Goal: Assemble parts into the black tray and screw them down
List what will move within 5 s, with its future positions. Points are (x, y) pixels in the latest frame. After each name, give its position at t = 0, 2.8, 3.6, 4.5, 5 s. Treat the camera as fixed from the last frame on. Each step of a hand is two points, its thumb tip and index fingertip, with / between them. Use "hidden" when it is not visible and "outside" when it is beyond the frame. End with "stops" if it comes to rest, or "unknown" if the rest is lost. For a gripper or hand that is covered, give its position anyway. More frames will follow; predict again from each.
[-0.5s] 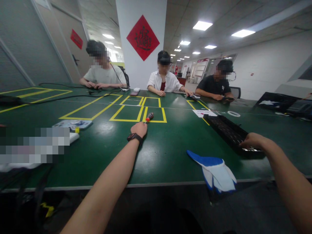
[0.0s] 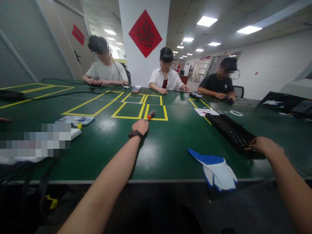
black tray: (233, 134) (233, 134) (233, 134) (231, 132) (175, 124)
right hand: (251, 145)/(252, 146) (251, 149)/(250, 149) (250, 150)/(250, 150) (244, 136)/(243, 138) (188, 129)/(188, 132)

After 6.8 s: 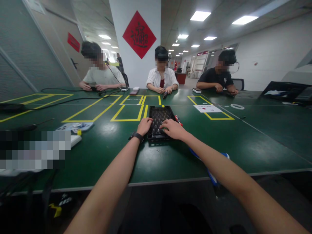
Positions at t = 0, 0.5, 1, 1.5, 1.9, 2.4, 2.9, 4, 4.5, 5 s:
small green circuit board: (165, 127) (164, 128) (165, 128) (163, 129) (163, 127) (166, 124) (158, 133) (159, 137) stops
right hand: (165, 129)/(161, 128) (165, 132)/(166, 129) (168, 124)/(165, 125) (166, 129)/(164, 127) (167, 129)/(164, 126) (166, 126)/(163, 124) (163, 132)/(161, 130) (163, 136)/(161, 136) (163, 137)/(161, 135) (163, 137)/(159, 132)

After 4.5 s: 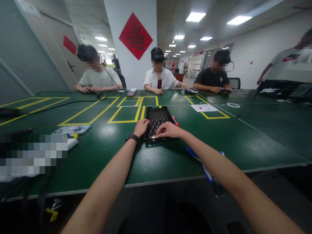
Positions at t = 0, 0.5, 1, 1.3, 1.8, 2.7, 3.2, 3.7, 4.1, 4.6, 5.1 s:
right hand: (159, 138)/(157, 136) (159, 137)/(155, 132) (159, 137)/(155, 132) (159, 138)/(154, 130) (159, 138)/(155, 130) (159, 138)/(155, 129) (159, 137)/(155, 129) (159, 137)/(155, 130) (159, 138)/(155, 130) (159, 136)/(155, 132) (159, 137)/(156, 134)

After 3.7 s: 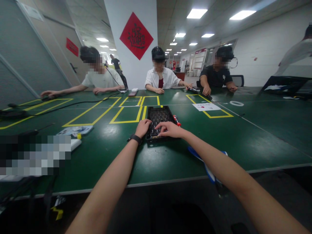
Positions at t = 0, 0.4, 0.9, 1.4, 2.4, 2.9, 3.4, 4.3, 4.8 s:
right hand: (160, 137)/(156, 130) (160, 138)/(156, 130) (160, 136)/(156, 132) (160, 137)/(157, 133) stops

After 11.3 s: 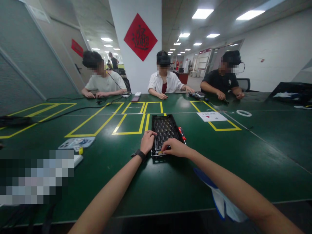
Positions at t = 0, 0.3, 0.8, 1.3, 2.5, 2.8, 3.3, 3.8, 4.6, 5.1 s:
left hand: (152, 135)/(156, 135) (153, 135)/(155, 132) (153, 135)/(153, 129) stops

